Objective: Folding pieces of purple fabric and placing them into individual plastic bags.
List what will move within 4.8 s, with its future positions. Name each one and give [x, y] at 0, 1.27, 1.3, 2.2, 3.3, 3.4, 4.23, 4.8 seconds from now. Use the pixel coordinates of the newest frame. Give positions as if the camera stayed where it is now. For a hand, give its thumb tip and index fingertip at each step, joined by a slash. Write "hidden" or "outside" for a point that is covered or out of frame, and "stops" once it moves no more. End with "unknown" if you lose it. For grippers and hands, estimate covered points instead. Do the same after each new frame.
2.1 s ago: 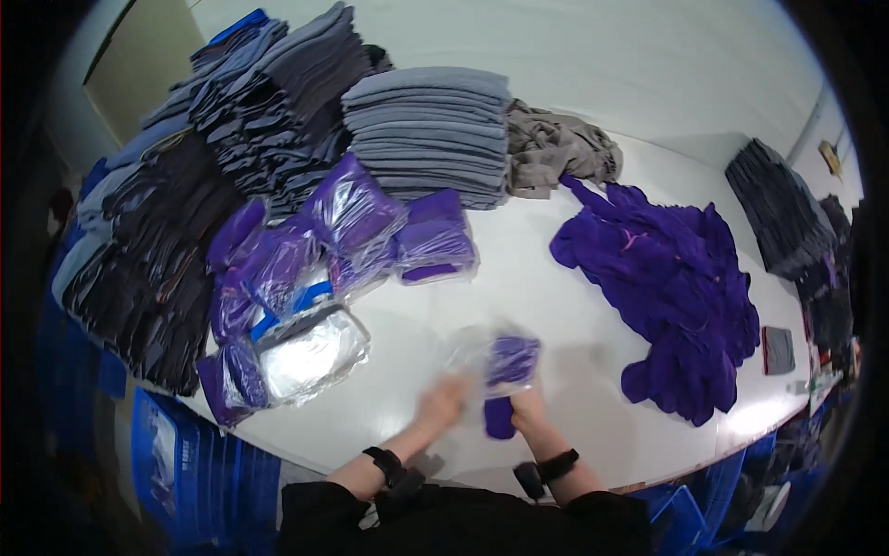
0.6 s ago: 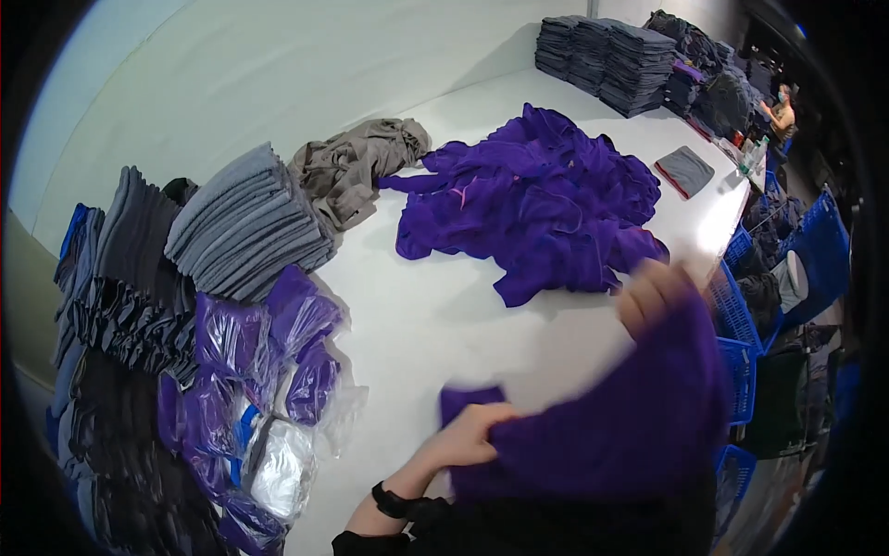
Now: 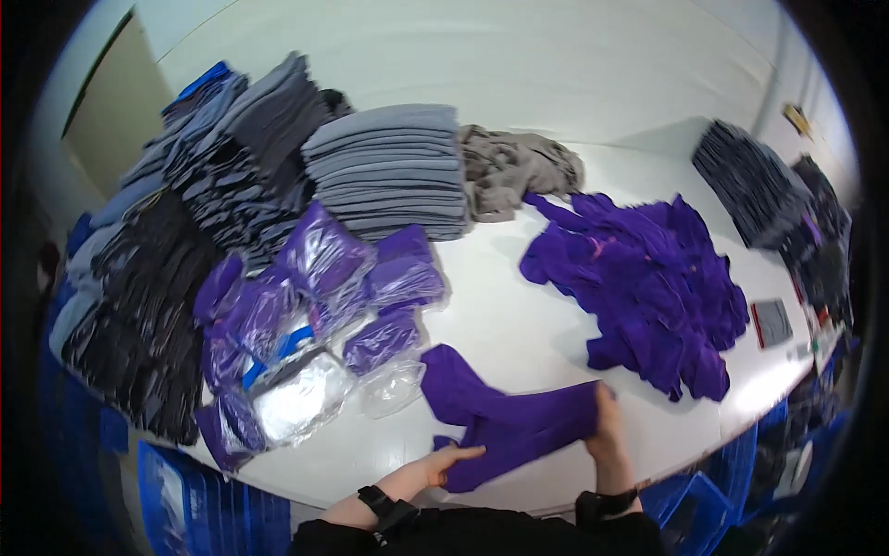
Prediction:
purple cloth: [507, 421] [519, 395] [521, 393] [486, 369] [385, 359] stops
purple cloth: hidden hidden hidden [621, 347] [593, 352] [618, 336] [479, 405] [511, 316]
left hand: [482, 445]/[492, 448] [427, 447]/[422, 437] [432, 436]/[428, 425] [357, 389]/[354, 367] [436, 422]/[445, 391] [482, 420]/[492, 381] [462, 411]/[479, 416] [380, 321]/[384, 314]
right hand: [597, 387]/[583, 388] [612, 447]/[612, 436] [610, 438]/[610, 427] [483, 381]/[464, 350] [617, 369]/[618, 366] [623, 371]/[625, 368] [531, 432]/[517, 419] [690, 295]/[686, 299]

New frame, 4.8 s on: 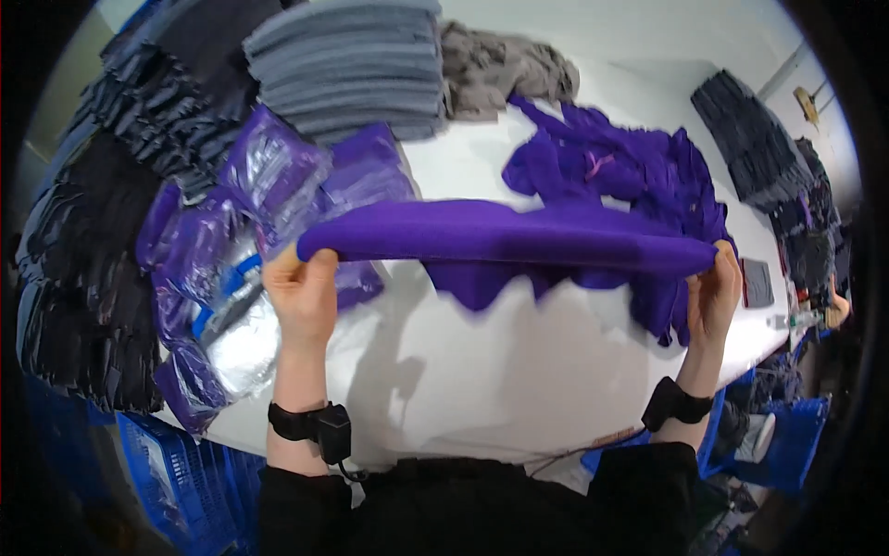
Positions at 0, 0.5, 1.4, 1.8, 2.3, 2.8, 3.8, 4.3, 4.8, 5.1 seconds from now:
clear plastic bag: [331, 267] [331, 267] [335, 287] [329, 282] [374, 304] [143, 272] [158, 235] stops
purple cloth: [333, 254] [333, 254] [310, 250] [298, 250] [323, 293] hidden hidden hidden hidden hidden
purple cloth: [350, 285] [350, 285] [335, 293] [328, 284] [364, 299] hidden hidden hidden hidden hidden
purple cloth: [507, 243] [504, 302] [477, 287] [421, 374] [405, 313] hidden hidden hidden hidden hidden
purple cloth: [595, 244] [595, 244] [595, 244] [595, 244] [595, 244] [595, 244] [504, 373] [469, 385] [473, 298] [464, 312]
left hand: [328, 251]/[334, 242] [406, 339]/[401, 327] [337, 330]/[327, 316] [317, 328]/[316, 323] [425, 357]/[429, 338] [156, 303]/[155, 297] [387, 314]/[416, 311] [296, 320]/[301, 318] [336, 369]/[322, 387] [366, 321]/[370, 319]
right hand: [716, 249]/[710, 252] [620, 338]/[616, 341] [471, 301]/[445, 266] [421, 371]/[394, 342] [383, 298]/[378, 295] [540, 285]/[563, 263] [624, 357]/[562, 347] [619, 387]/[618, 351] [619, 338]/[624, 345] [565, 308]/[564, 299]

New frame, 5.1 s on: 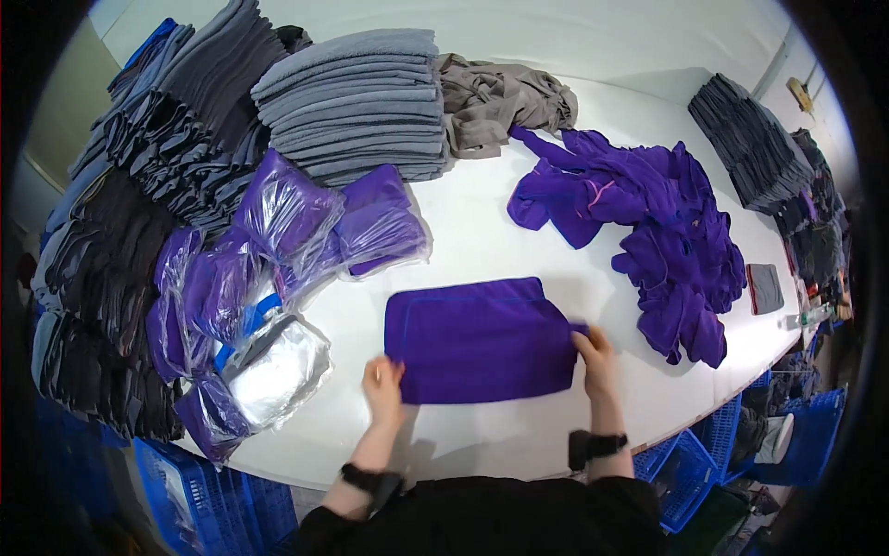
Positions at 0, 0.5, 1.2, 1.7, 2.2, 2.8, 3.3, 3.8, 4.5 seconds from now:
purple cloth: [481, 343] [462, 358] [468, 358] [462, 368] [372, 309] [345, 298] stops
clear plastic bag: hidden [281, 365] [290, 364] [403, 382] [379, 325] [342, 317] stops
purple cloth: hidden hidden hidden hidden [578, 212] [607, 232] [563, 430] [493, 424] [501, 361]
left hand: [387, 355]/[391, 353] [395, 393]/[382, 366] [282, 378]/[281, 374] [388, 361]/[397, 367] [351, 354]/[355, 342] [405, 367]/[405, 345] [527, 434]/[545, 414] [464, 439]/[470, 405] [390, 399]/[391, 383]
right hand: [575, 336]/[575, 327] [443, 391]/[450, 367] [463, 384]/[440, 347] [442, 373]/[433, 364] [456, 354]/[457, 345] [622, 269]/[624, 260] [688, 500]/[661, 482] [558, 398]/[537, 380] [608, 375]/[608, 372]

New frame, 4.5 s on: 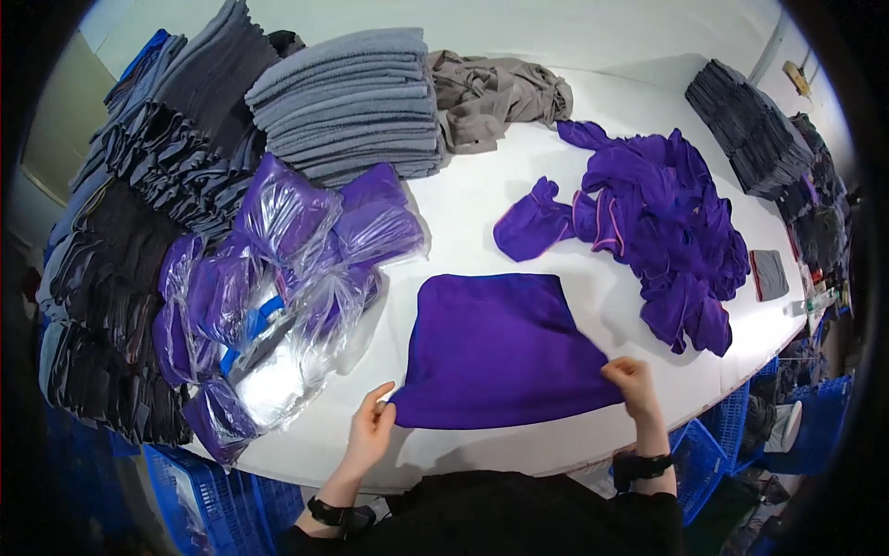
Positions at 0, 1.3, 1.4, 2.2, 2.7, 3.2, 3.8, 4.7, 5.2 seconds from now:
purple cloth: [340, 299] [360, 322] [371, 332] [332, 293] [332, 293] [332, 293] [332, 293] [332, 293] [325, 305]
clear plastic bag: [340, 320] [374, 337] [390, 346] [348, 325] [348, 325] [348, 325] [348, 325] [348, 325] [343, 334]
purple cloth: [497, 354] [420, 389] [403, 365] [347, 324] stops
purple cloth with pink trim: [538, 222] [538, 222] [538, 222] [587, 259] [514, 303] [520, 390] [515, 329] [459, 319] [420, 413]
left hand: [389, 398]/[390, 382] [377, 388]/[376, 372] [402, 402]/[398, 383] [472, 365]/[458, 327] [450, 346]/[474, 332] [426, 342]/[417, 325] [397, 387]/[398, 401] [380, 372]/[359, 348] [356, 377]/[359, 362]
right hand: [608, 364]/[607, 361] [409, 390]/[399, 374] [408, 364]/[405, 356] [534, 302]/[544, 301] [643, 309]/[586, 314] [639, 350]/[636, 322] [619, 365]/[622, 368] [433, 310]/[447, 306] [432, 412]/[414, 389]

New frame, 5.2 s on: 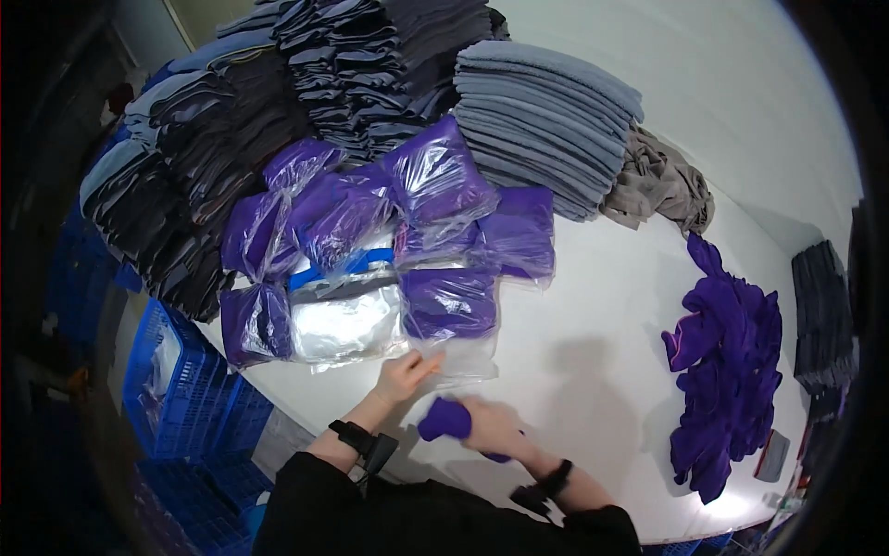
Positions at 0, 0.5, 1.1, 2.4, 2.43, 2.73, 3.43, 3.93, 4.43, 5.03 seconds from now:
purple cloth: [449, 288] [416, 239] hidden hidden hidden hidden hidden hidden hidden hidden
clear plastic bag: [450, 322] [436, 267] [337, 174] [324, 174] stops
purple cloth: [450, 318] [434, 268] hidden hidden hidden hidden hidden hidden hidden hidden
purple cloth with pink trim: [469, 427] [455, 295] hidden hidden hidden hidden hidden hidden hidden hidden
purple cloth with pink trim: [690, 341] [690, 341] [693, 343] [606, 394] [619, 374] [619, 338] [534, 352] [534, 363] [524, 385] [516, 377]
left hand: [424, 362]/[438, 352] [481, 331]/[480, 307] [388, 216]/[389, 183] [491, 267]/[550, 287] [498, 254]/[542, 268] [471, 328]/[476, 331] [544, 419]/[551, 407] [465, 399]/[464, 364] [438, 370]/[440, 343] [342, 313]/[337, 306]
right hand: [471, 428]/[466, 399] [473, 305]/[455, 292] [660, 364]/[671, 358] [711, 412]/[684, 387] [722, 403]/[704, 384] [689, 434]/[687, 429] [536, 407]/[570, 377] [509, 375]/[514, 378] [506, 396]/[516, 381] [510, 394]/[504, 351]

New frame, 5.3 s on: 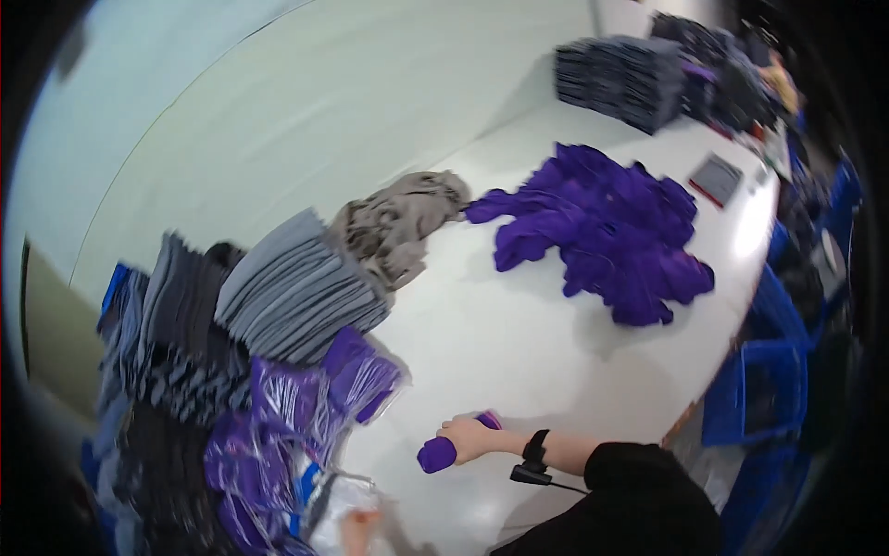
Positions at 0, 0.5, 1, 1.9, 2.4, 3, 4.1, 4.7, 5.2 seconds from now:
purple cloth with pink trim: [457, 442] [481, 434] [390, 429] [363, 435] [363, 435] [363, 435] [363, 435] [417, 436] [363, 430]
clear plastic bag: [347, 512] [453, 450] [403, 440] [375, 448] [375, 448] [375, 448] [375, 448] [441, 458] [381, 446]
purple cloth: hidden hidden [640, 297] [636, 402] [533, 451] [481, 382] [483, 408] [432, 469] [378, 452]
purple cloth with red trim: [676, 275] [676, 275] [676, 275] [676, 275] [676, 275] [676, 275] [676, 275] [676, 275] [657, 307]
left hand: [375, 510]/[369, 513] [478, 476]/[475, 479] [395, 464]/[391, 457] [561, 472]/[568, 453] [491, 470]/[503, 446] [410, 470]/[384, 452] [366, 481]/[352, 470] [458, 499]/[453, 485] [401, 491]/[386, 478]
right hand: [462, 456]/[452, 444] [475, 459]/[465, 443] [531, 427]/[530, 411] [646, 439]/[604, 440] [552, 428]/[547, 412] [615, 327]/[614, 326] [455, 407]/[450, 393] [424, 462]/[422, 460] [613, 350]/[623, 332]

